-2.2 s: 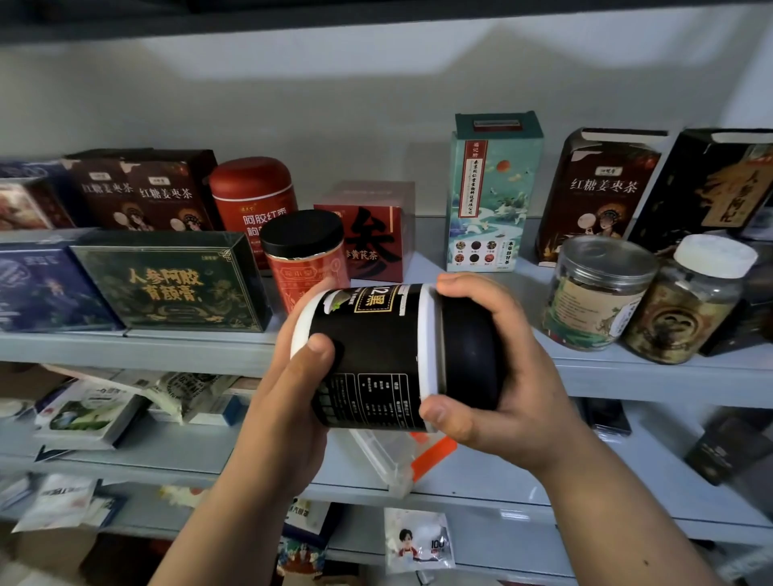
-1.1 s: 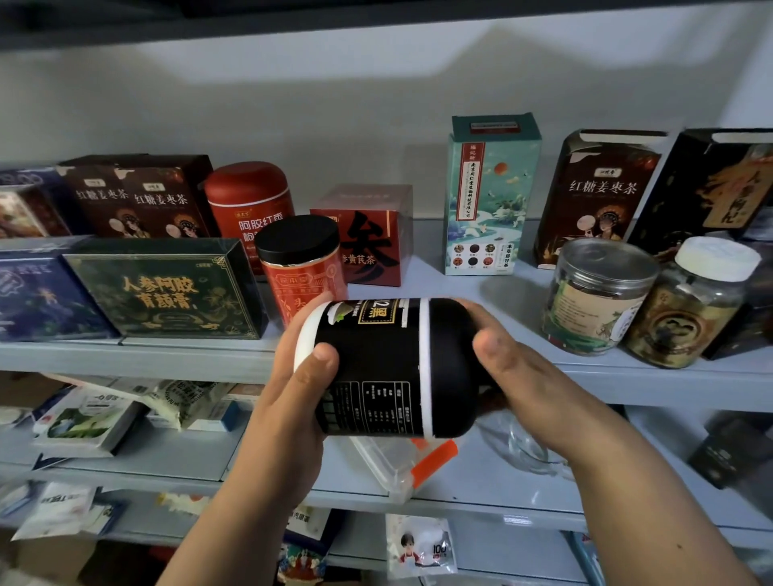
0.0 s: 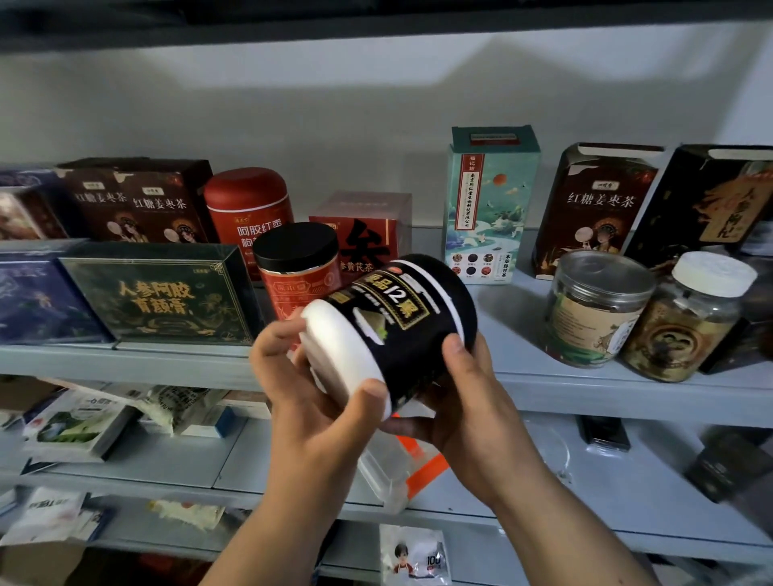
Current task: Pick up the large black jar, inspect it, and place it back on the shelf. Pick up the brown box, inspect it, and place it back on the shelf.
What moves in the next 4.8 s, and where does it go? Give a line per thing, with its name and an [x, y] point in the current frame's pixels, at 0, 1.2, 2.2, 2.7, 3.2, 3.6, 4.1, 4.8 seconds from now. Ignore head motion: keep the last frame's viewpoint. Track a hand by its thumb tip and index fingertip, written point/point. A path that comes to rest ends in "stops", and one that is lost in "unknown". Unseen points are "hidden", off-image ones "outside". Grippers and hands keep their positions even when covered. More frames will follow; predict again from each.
large black jar: [389, 332] [433, 291] stops
brown ginger tea box: [101, 204] [101, 204] [101, 204] [101, 204] [101, 204] [81, 206] outside outside
left hand: [381, 388]/[316, 325] [389, 423]/[388, 342] outside outside outside outside outside outside
right hand: [434, 340]/[427, 311] [419, 316]/[473, 240] [56, 433]/[34, 339] outside [96, 204]/[121, 146] [84, 212]/[83, 151] outside outside

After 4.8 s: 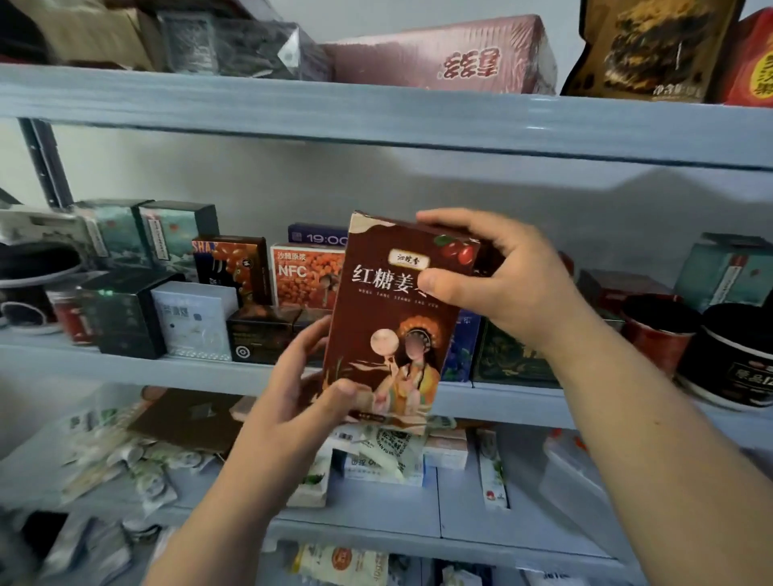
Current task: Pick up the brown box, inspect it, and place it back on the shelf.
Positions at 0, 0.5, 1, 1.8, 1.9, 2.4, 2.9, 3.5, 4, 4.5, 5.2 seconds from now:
brown ginger tea box: [399, 320] [339, 337] [350, 370] [336, 376] [337, 380] [344, 389] [330, 402] [334, 398] [308, 405] [326, 422] [331, 413]
left hand: [356, 393]/[337, 319] [313, 388]/[334, 367] [318, 417]/[316, 370] [276, 420]/[298, 386] [276, 415]/[286, 384] [306, 476]/[278, 392] [304, 443]/[304, 406] [296, 432]/[297, 401] [274, 457]/[324, 423] [297, 482]/[310, 409] [295, 458]/[320, 419]
right hand: [413, 277]/[417, 216] [379, 363]/[370, 336] [380, 405]/[380, 352] [340, 437]/[349, 365] [339, 441]/[354, 367] [334, 466]/[354, 395] [356, 421]/[370, 361] [359, 419]/[363, 363] [350, 422]/[354, 368] [374, 437]/[366, 381] [376, 425]/[368, 384]

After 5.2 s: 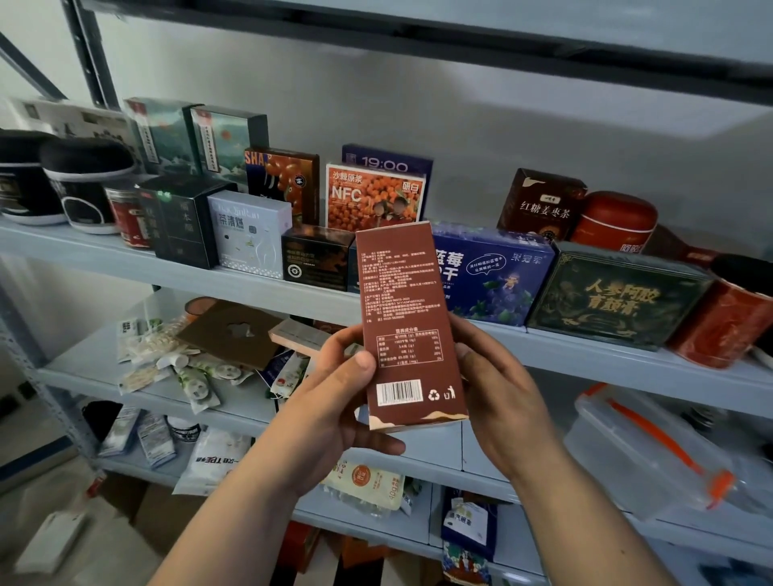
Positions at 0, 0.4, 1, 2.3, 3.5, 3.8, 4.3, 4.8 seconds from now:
brown ginger tea box: [408, 326] [429, 341] [472, 338] [471, 193] [472, 178] stops
brown ginger tea box: [541, 207] [541, 207] [541, 207] [541, 207] [542, 217] [565, 209] [599, 191] [638, 137]
left hand: [372, 364]/[385, 336] [379, 368]/[394, 341] [434, 414]/[409, 312] [485, 238]/[471, 165] [545, 215]/[558, 170] [559, 218]/[566, 166] [568, 204]/[618, 131] [630, 160]/[600, 11]
right hand: [461, 340]/[442, 305] [441, 373]/[446, 309] [479, 358]/[516, 233] [464, 193]/[471, 137] [607, 210]/[599, 163] [612, 204]/[614, 150] [613, 228]/[650, 134] [594, 233]/[647, 157]

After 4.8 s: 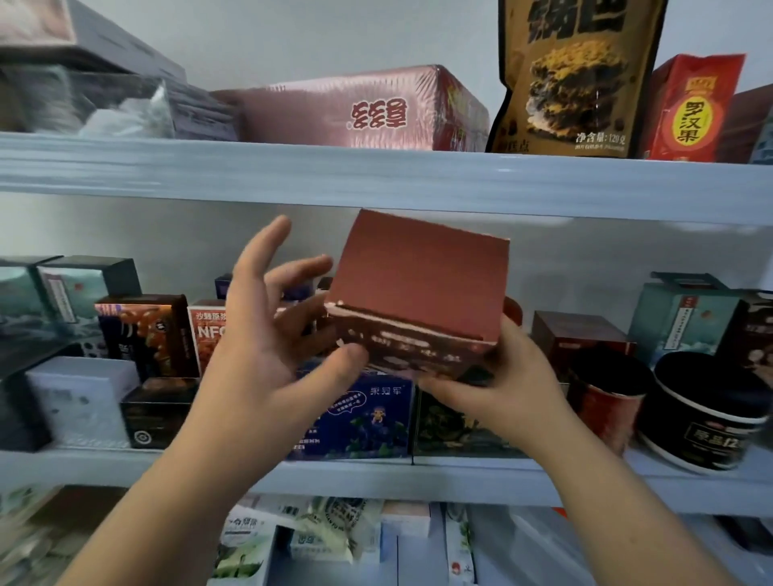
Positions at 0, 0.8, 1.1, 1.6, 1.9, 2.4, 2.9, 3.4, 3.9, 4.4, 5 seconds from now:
brown ginger tea box: [417, 296] [341, 450] [314, 466] [283, 480] [271, 520] [270, 524] [258, 522] [257, 510] [257, 507] [208, 568] [220, 576]
left hand: [373, 349]/[304, 222] [269, 499]/[269, 418] [243, 532]/[261, 449] [211, 529]/[259, 486] [195, 553]/[253, 506] [197, 536]/[220, 501] outside/[235, 504] [185, 557]/[234, 518] [204, 551]/[216, 497] outside/[247, 577] outside/[181, 541]
right hand: [415, 381]/[439, 306] [393, 531]/[388, 449] [331, 572]/[351, 454] [303, 549]/[321, 451] outside/[282, 502] outside/[303, 495] [283, 576]/[316, 485] [297, 545]/[321, 485] [290, 567]/[295, 499] [252, 571]/[254, 502] outside/[304, 454]

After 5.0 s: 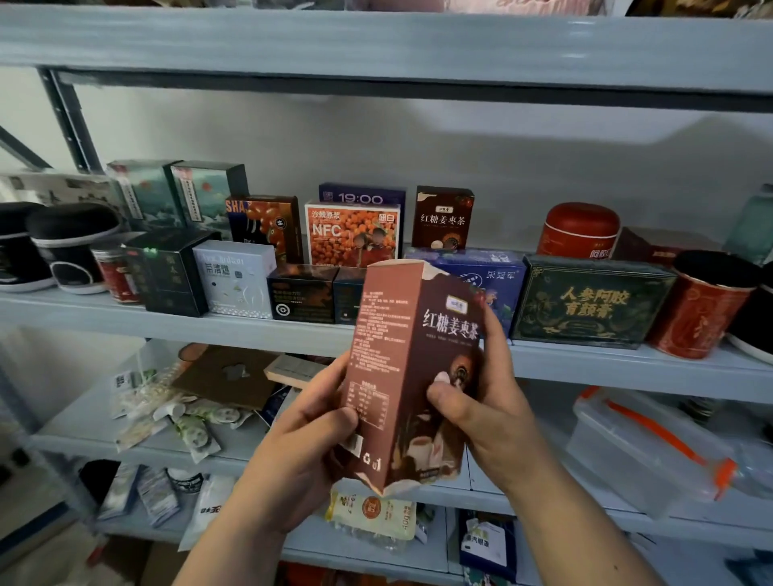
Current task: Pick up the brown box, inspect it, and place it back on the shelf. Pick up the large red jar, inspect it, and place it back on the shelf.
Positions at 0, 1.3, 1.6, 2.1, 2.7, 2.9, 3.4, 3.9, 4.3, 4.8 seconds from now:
brown ginger tea box: [411, 375] [583, 234] [568, 179] [504, 221] [503, 225] [507, 213] stops
large red jar: [577, 234] [577, 234] [577, 234] [577, 234] [577, 234] [577, 234] [577, 234] [599, 242] [645, 211] [756, 179]
left hand: [374, 424]/[373, 353] [511, 272]/[517, 152] [504, 228]/[482, 170] [514, 233]/[490, 191] [523, 236]/[510, 195] [538, 237]/[528, 201] [637, 215]/[618, 183] [622, 236]/[585, 199] [649, 221]/[630, 158] [746, 230]/[747, 131]
right hand: [419, 395]/[462, 300] [598, 262]/[618, 164] [577, 215]/[599, 134] [499, 228]/[495, 183] [510, 228]/[505, 170] [548, 230]/[540, 170] [673, 245]/[658, 199] [698, 231]/[672, 203] [725, 199]/[711, 161] [719, 244]/[721, 152]

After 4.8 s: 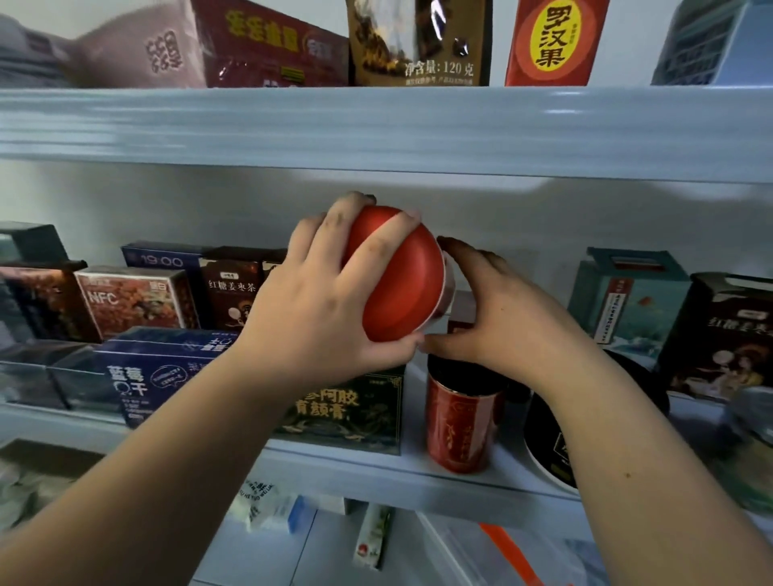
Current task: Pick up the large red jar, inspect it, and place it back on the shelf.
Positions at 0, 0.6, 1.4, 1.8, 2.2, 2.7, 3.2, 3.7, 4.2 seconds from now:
large red jar: [393, 275] [316, 348] [158, 464] outside [90, 466] [75, 489] [93, 523] outside outside
left hand: [420, 334]/[401, 211] [220, 330]/[192, 264] outside/[38, 463] outside outside outside/[24, 473] outside/[87, 534] unknown
right hand: [408, 346]/[434, 227] [271, 478]/[341, 334] outside/[171, 454] outside outside/[85, 466] outside/[80, 488] outside/[56, 497] outside/[21, 502] outside/[80, 529]

